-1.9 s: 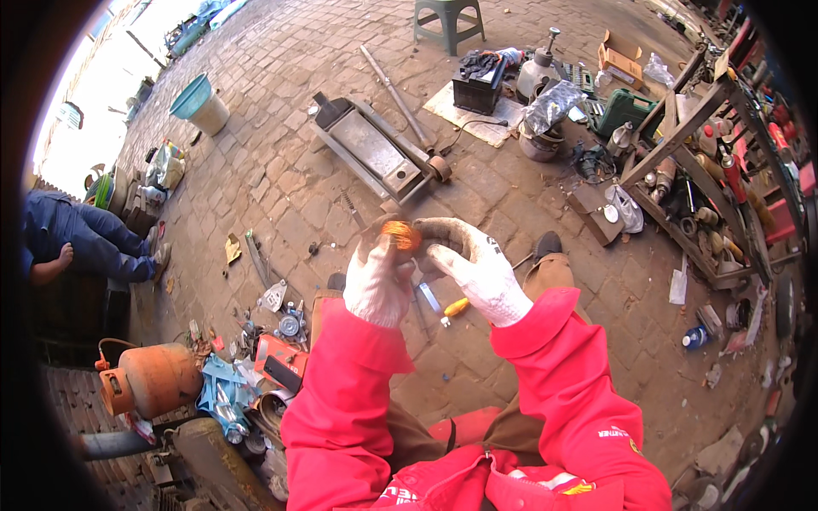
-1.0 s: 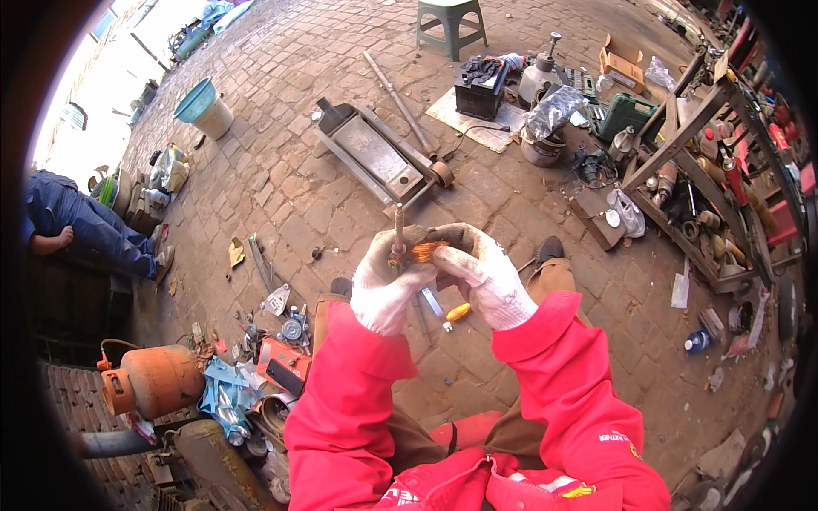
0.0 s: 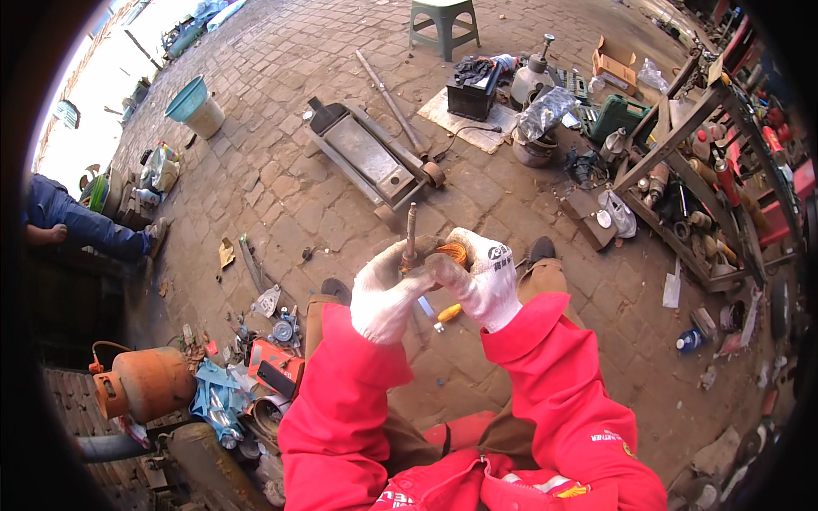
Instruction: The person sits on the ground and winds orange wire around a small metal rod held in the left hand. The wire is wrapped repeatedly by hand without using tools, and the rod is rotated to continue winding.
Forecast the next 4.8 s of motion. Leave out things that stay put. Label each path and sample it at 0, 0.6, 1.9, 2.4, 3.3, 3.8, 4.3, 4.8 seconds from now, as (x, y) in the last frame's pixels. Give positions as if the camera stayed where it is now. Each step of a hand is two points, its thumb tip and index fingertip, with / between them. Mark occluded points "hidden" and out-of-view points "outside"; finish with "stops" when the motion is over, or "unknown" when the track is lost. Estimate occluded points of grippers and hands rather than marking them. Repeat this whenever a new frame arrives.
orange copper wire bundle: (451, 254) (470, 276) (455, 277) (454, 261) (451, 261) (452, 261) (433, 253) (430, 262)
small metal rod (armature shaft): (410, 253) (414, 263) (428, 262) (428, 262) (429, 259) (428, 256) (399, 245) (402, 249)
left hand: (430, 273)/(430, 243) (438, 290)/(436, 256) (447, 286)/(443, 260) (446, 287)/(433, 241) (449, 270)/(440, 247) (448, 271)/(438, 250) (415, 257)/(417, 240) (415, 267)/(419, 250)
right hand: (427, 267)/(439, 254) (443, 277)/(446, 267) (454, 265)/(461, 260) (460, 251)/(463, 224) (458, 250)/(469, 240) (465, 239)/(461, 262) (448, 240)/(450, 249) (424, 271)/(438, 267)

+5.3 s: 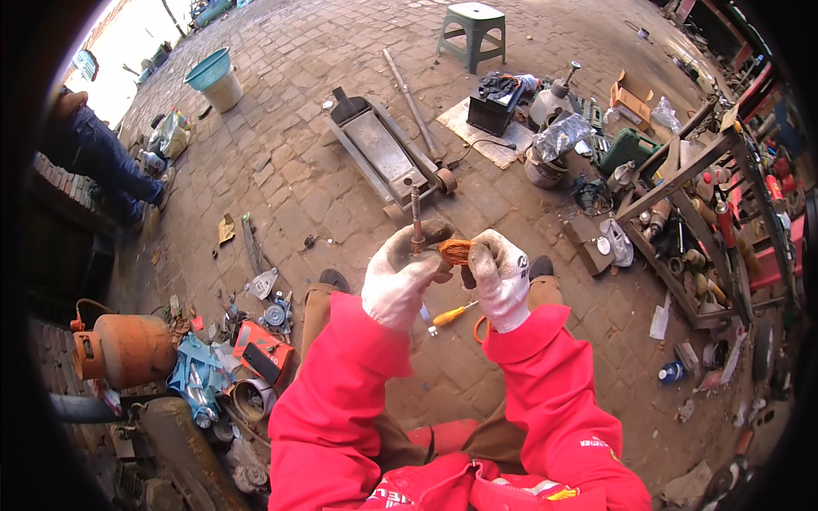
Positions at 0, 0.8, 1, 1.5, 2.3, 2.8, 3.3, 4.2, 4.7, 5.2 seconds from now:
orange copper wire bundle: (456, 252) (478, 258) (490, 240) (475, 252) (475, 252) hidden hidden (484, 251) (463, 259) (466, 258)
small metal rod (armature shaft): (418, 239) (427, 238) (425, 236) (444, 237) (435, 239) (442, 239) (447, 245) (407, 228) (397, 231) (396, 236)
left hand: (433, 256)/(431, 226) (437, 270)/(439, 224) (434, 268)/(431, 220) (442, 273)/(439, 223) (452, 268)/(431, 217) (441, 267)/(434, 233) (444, 273)/(442, 234) (420, 243)/(415, 221) (410, 241)/(400, 215) (398, 233)/(397, 210)
right hand: (470, 250)/(468, 263) (481, 233)/(458, 223) (477, 233)/(467, 220) (448, 257)/(448, 244) (449, 255)/(450, 247) (465, 245)/(463, 246) (487, 227)/(478, 224) (461, 248)/(458, 244) (438, 260)/(435, 249) (445, 255)/(455, 244)

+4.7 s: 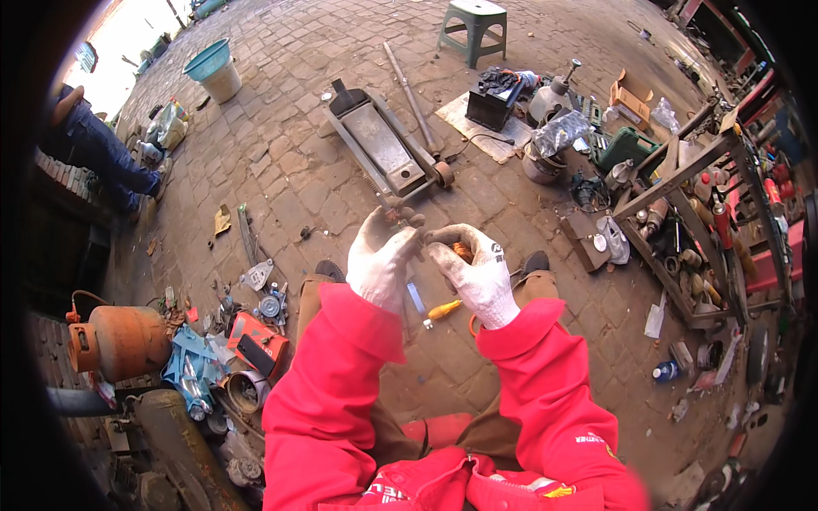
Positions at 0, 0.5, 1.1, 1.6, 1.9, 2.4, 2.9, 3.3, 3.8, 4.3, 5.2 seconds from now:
orange copper wire bundle: (460, 250) (463, 250) (481, 244) (496, 239) (506, 235) (492, 240) (476, 244) (471, 247) (452, 228) (441, 220) (435, 218)
small metal rod (armature shaft): (395, 221) (394, 226) (429, 221) (432, 248) (413, 236) (419, 243) (438, 255) (441, 248) (428, 237) stops
left hand: (407, 231)/(398, 205) (396, 223)/(395, 200) (441, 236)/(437, 213) (451, 260)/(448, 235) (430, 248)/(434, 239) (440, 252)/(442, 246) (460, 267)/(460, 255) (461, 261)/(461, 264) (451, 240)/(451, 246) (440, 234)/(439, 243) (441, 235)/(440, 255)
right hand: (436, 250)/(433, 239) (442, 246)/(453, 235) (547, 224)/(537, 232) (509, 213)/(492, 216) (519, 204)/(488, 206) (515, 208)/(475, 212) (493, 219)/(461, 211) (508, 228)/(461, 198) (489, 237)/(473, 208) (454, 242)/(450, 210) (452, 245)/(451, 211)

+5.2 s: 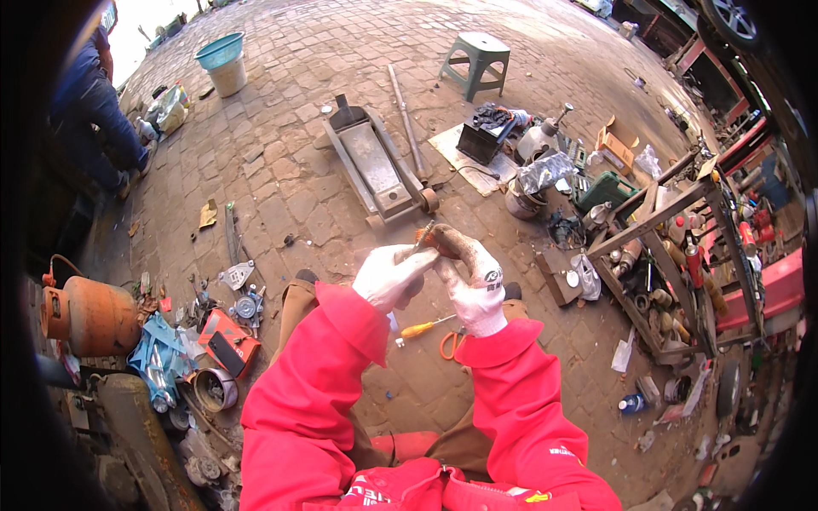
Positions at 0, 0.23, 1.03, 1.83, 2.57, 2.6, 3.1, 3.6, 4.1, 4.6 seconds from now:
orange copper wire bundle: (426, 236) (435, 241) (439, 239) (459, 236) (453, 237) (455, 237) (444, 256) (411, 287) (441, 239) (439, 279)
small metal rod (armature shaft): (412, 252) (408, 252) (412, 248) (429, 258) (421, 256) (422, 256) (397, 248) (397, 256) (413, 256) (373, 234)
left hand: (430, 252)/(426, 271) (429, 257)/(424, 263) (431, 259)/(430, 265) (448, 270)/(441, 240) (443, 271)/(447, 257) (443, 272)/(446, 258) (413, 267)/(412, 254) (409, 278)/(410, 271) (436, 271)/(436, 260) (393, 235)/(396, 232)
right hand: (438, 263)/(442, 232) (448, 258)/(451, 228) (456, 252)/(459, 229) (471, 250)/(462, 236) (469, 244)/(467, 229) (470, 244)/(467, 229) (463, 257)/(456, 243) (428, 287)/(421, 273) (459, 250)/(463, 235) (458, 277)/(452, 261)

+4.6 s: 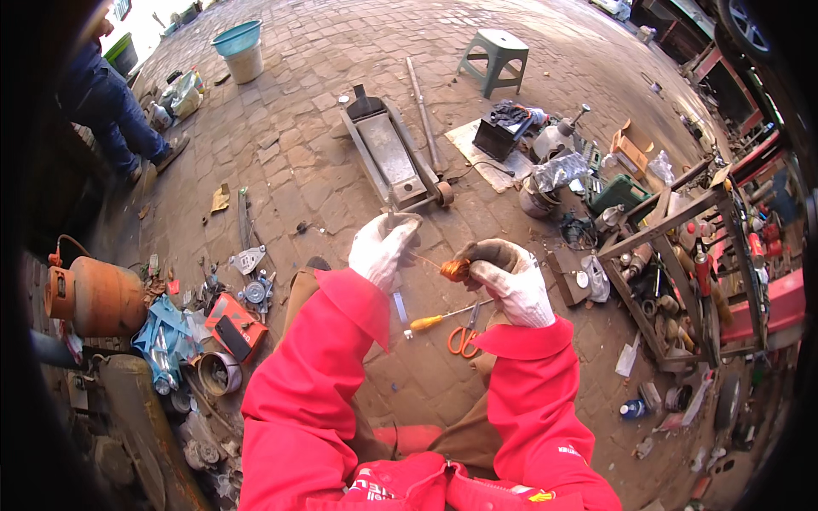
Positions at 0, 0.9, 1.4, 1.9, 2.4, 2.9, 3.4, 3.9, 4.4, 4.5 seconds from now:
orange copper wire bundle: (455, 270) (458, 232) (467, 229) (452, 240) (424, 288) (439, 275) (445, 255) (453, 232) stops
small metal rod (armature shaft): (390, 222) (430, 256) (439, 257) (428, 239) (427, 242) (436, 247) (417, 224) (419, 260) (412, 250) (415, 263)
left hand: (410, 224)/(413, 221) (448, 253)/(444, 251) (428, 243)/(451, 248) (432, 235)/(438, 242) (438, 250)/(431, 246) (432, 245)/(436, 245) (421, 233)/(413, 221) (414, 230)/(427, 227) (394, 209)/(423, 220) (414, 214)/(424, 223)
right hand: (474, 268)/(469, 252) (476, 238)/(479, 228) (484, 241)/(481, 231) (472, 244)/(467, 235) (447, 285)/(440, 271) (458, 273)/(455, 262) (461, 260)/(460, 246) (468, 246)/(473, 232) stops

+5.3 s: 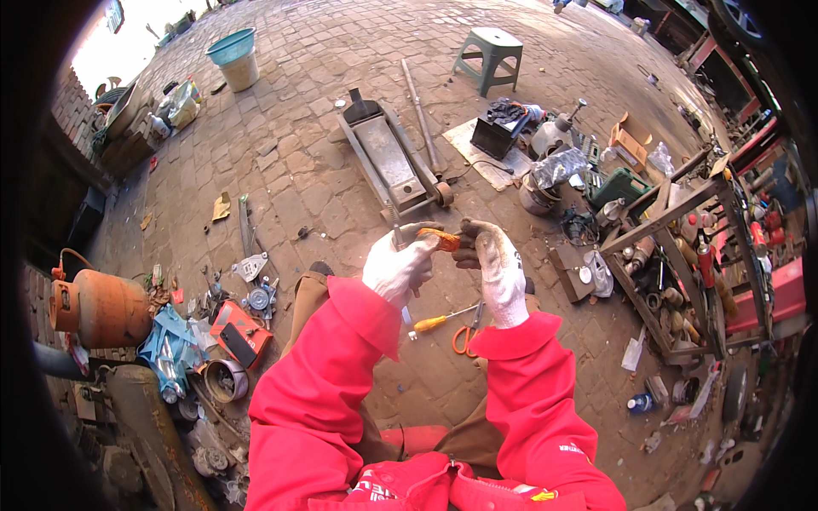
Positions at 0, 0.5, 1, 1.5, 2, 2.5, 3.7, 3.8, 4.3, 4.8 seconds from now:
orange copper wire bundle: (442, 240) (445, 248) (445, 247) (451, 246) (452, 240) (453, 244) (477, 236) (477, 238) (458, 280) (463, 237)
small metal rod (armature shaft): (399, 243) (411, 250) (415, 248) (412, 247) (412, 246) (420, 264) (449, 257) (447, 261) (419, 232) (429, 238)
left hand: (433, 237)/(438, 233) (442, 251)/(446, 246) (448, 253)/(447, 248) (436, 237)/(441, 243) (434, 242)/(439, 236) (417, 224)/(436, 236) (438, 246)/(447, 245) (446, 254)/(451, 247) (428, 243)/(425, 228) (441, 257)/(432, 237)
right hand: (482, 236)/(467, 227) (459, 248)/(454, 255) (468, 246)/(441, 265) (470, 241)/(451, 255) (471, 238)/(458, 255) (465, 247)/(458, 260) (497, 231)/(480, 253) (501, 232)/(484, 260) (472, 264)/(463, 283) (476, 237)/(472, 249)

